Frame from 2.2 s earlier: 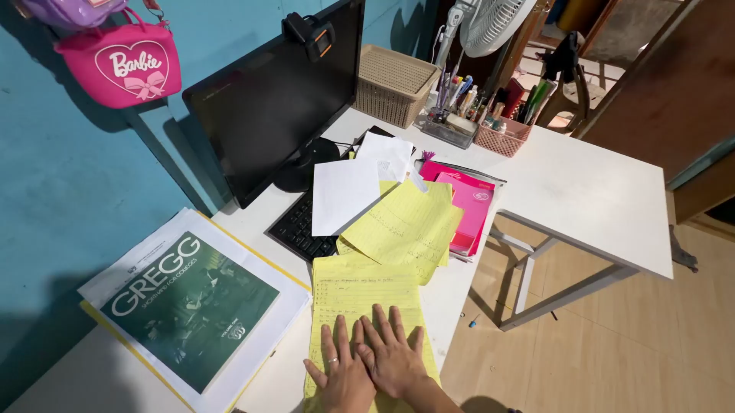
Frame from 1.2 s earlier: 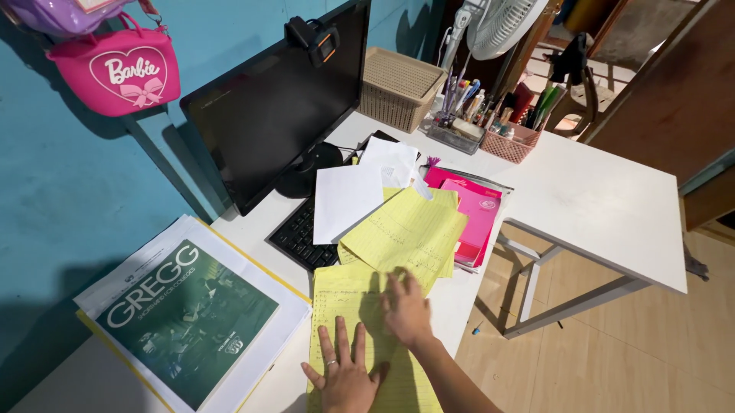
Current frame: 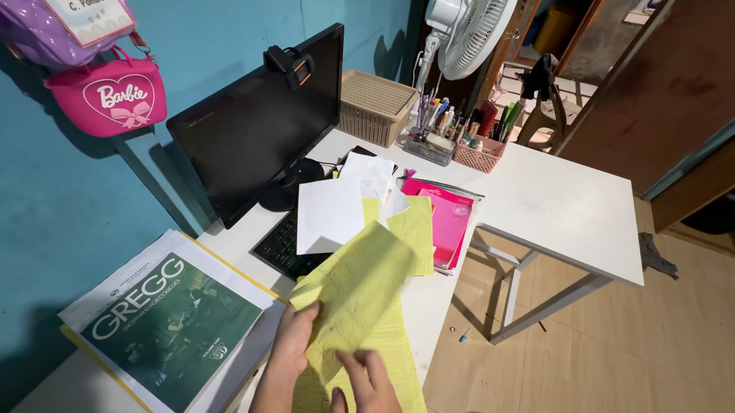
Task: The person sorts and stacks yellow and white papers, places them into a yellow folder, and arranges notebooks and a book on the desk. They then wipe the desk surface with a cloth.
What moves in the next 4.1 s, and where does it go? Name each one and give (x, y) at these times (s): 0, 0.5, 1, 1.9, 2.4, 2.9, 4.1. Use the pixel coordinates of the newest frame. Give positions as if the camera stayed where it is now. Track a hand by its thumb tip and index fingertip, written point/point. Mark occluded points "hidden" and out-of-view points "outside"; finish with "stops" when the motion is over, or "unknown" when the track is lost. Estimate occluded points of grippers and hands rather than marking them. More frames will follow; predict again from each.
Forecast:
yellow sheet with handwritten table: (354, 293) (356, 357) (366, 365) (354, 351) (346, 343) (352, 338) hidden
yellow lined sheet: (411, 229) (411, 229) (411, 229) (411, 229) (411, 229) (401, 236) (368, 316)
left hand: (317, 299)/(324, 291) (325, 371)/(311, 334) (329, 372)/(309, 341) (336, 378)/(309, 331) (380, 374)/(355, 336) (383, 375)/(356, 337) (341, 317)/(346, 294)
right hand: (339, 390)/(340, 351) (394, 346)/(394, 344) (412, 314)/(417, 305) (386, 310)/(386, 271) (351, 315)/(357, 290) (431, 267)/(433, 269) (410, 279)/(423, 258)

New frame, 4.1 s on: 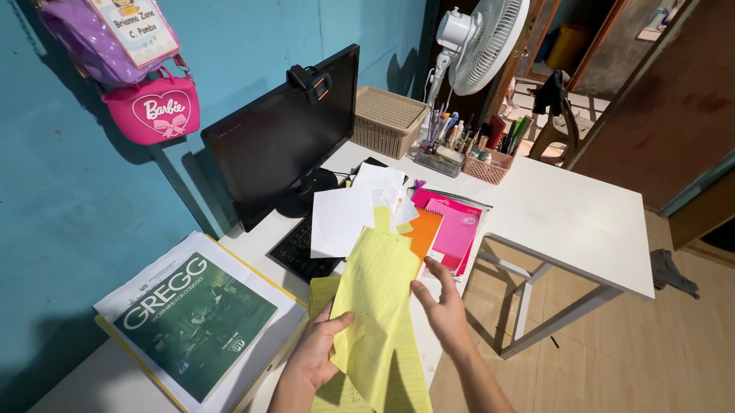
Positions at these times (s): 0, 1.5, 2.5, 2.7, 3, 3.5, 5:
stack of yellow lined papers: (396, 373) (360, 350) (355, 339) (357, 336) (355, 335) (360, 347) (349, 361)
yellow lined sheet: (374, 310) (360, 350) (354, 337) (357, 334) (355, 333) (361, 345) hidden
left hand: (349, 316)/(354, 295) (364, 384)/(346, 343) (362, 390)/(351, 346) (356, 344)/(339, 327) (332, 350)/(291, 342) (333, 362)/(301, 367) (309, 336)/(312, 330)
right hand: (415, 282)/(427, 263) (411, 378)/(428, 389) (365, 320)/(373, 303) (383, 285)/(389, 277) (401, 312)/(413, 302) (421, 337)/(429, 325) (439, 369)/(425, 369)

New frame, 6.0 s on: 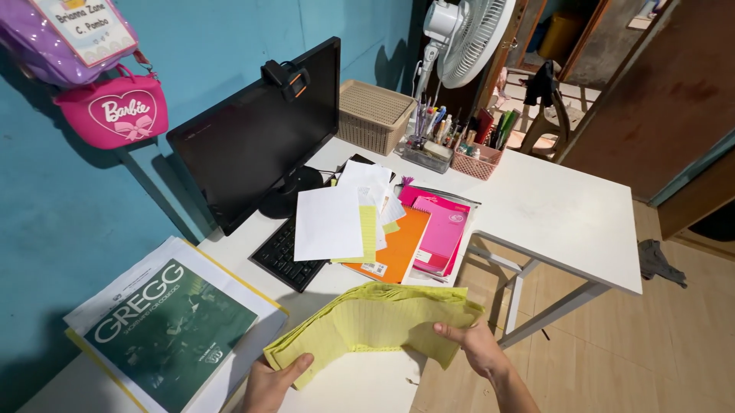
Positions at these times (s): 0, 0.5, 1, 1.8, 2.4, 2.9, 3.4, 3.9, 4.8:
stack of yellow lined papers: (373, 324) (368, 323) (364, 325) (378, 344) (383, 357) (357, 348) (364, 334) (363, 331) (351, 328)
left hand: (307, 356)/(305, 344) (304, 354)/(302, 336) (305, 349)/(299, 334) (355, 374)/(352, 375) (337, 366)/(320, 357) (330, 351)/(333, 337) (327, 338)/(323, 321) (325, 326)/(324, 317) (288, 296)/(287, 290)
right hand: (436, 327)/(438, 303) (430, 326)/(428, 306) (422, 326)/(421, 309) (435, 352)/(433, 355) (445, 387)/(444, 380) (460, 355)/(443, 350) (407, 326)/(401, 317) (413, 312)/(407, 309) (444, 317)/(439, 307)

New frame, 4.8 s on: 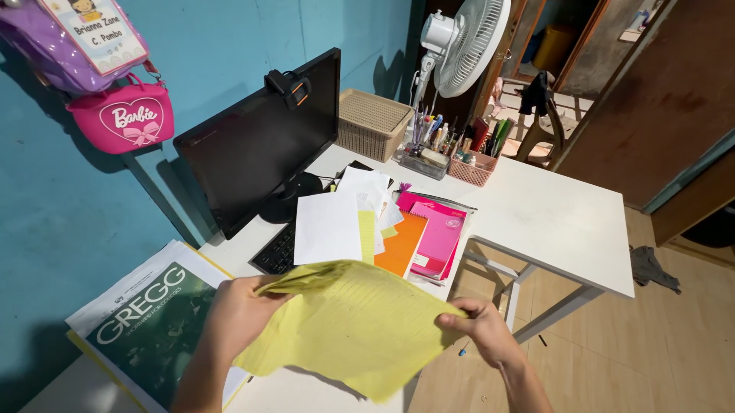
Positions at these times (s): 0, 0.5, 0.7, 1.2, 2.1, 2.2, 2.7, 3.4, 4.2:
stack of yellow lined papers: (350, 327) (358, 344) (357, 323) (358, 322) (354, 346) (356, 352) (348, 358) (374, 327) (341, 317)
left hand: (291, 294)/(289, 289) (285, 339)/(269, 353) (287, 337)/(285, 333) (304, 357)/(300, 347) (287, 348)/(289, 348) (287, 349)/(291, 350) (276, 343)/(278, 345) (200, 350)/(197, 339) (186, 356)/(133, 385)
right hand: (441, 319)/(436, 310) (431, 338)/(429, 332) (434, 311)/(430, 305) (416, 324)/(414, 314) (420, 341)/(424, 337) (420, 347)/(423, 335) (420, 360)/(419, 338) (439, 365)/(442, 365) (398, 362)/(404, 355)

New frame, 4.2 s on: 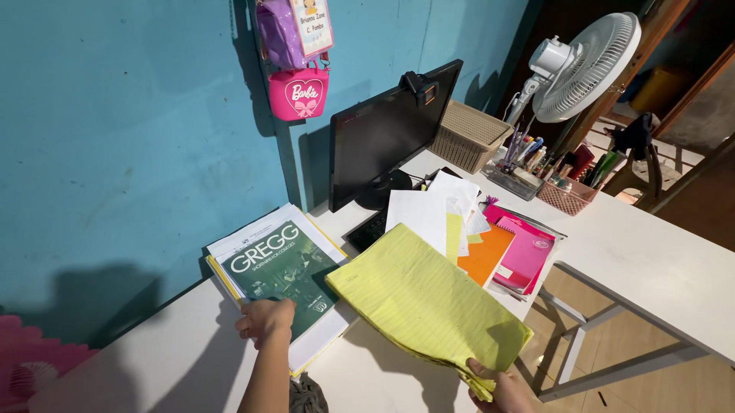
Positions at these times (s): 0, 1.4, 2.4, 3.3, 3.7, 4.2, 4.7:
stack of yellow lined papers: (427, 305) (308, 275) (327, 312) stops
green Gregg shorthand book: (281, 281) (134, 257) (226, 235) (293, 272) (281, 263) stops
left hand: (294, 304)/(250, 316) (150, 279)/(97, 278) (224, 258)/(190, 254) (286, 291)/(259, 287) (292, 285)/(247, 269) (400, 259)/(389, 245) (459, 255)/(423, 226)
right hand: (474, 362)/(478, 358) (332, 313)/(332, 309) (345, 342)/(343, 360) (389, 373)/(389, 391) (415, 352)/(413, 366) (477, 281)/(468, 284) (477, 223)/(478, 220)

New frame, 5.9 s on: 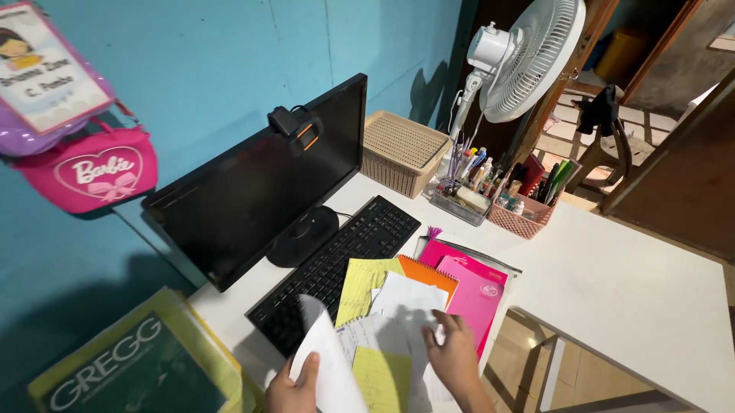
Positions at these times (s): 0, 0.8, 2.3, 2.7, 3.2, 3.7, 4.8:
folded blank white paper: (327, 367) outside (346, 375) (354, 411) outside stops
white paper with avocado picture: (408, 315) (409, 329) (415, 299) (437, 283) (413, 377) outside (361, 412)
left hand: (315, 355)/(310, 352) (326, 375)/(331, 378) (319, 397)/(287, 380) (344, 400)/(321, 384) (367, 367)/(377, 362) (379, 391)/(382, 382) outside
right hand: (424, 331)/(431, 314) (368, 378)/(363, 350) (437, 301)/(437, 304) (480, 290)/(471, 295) (459, 344)/(465, 335) (404, 395)/(402, 369) outside/(367, 399)

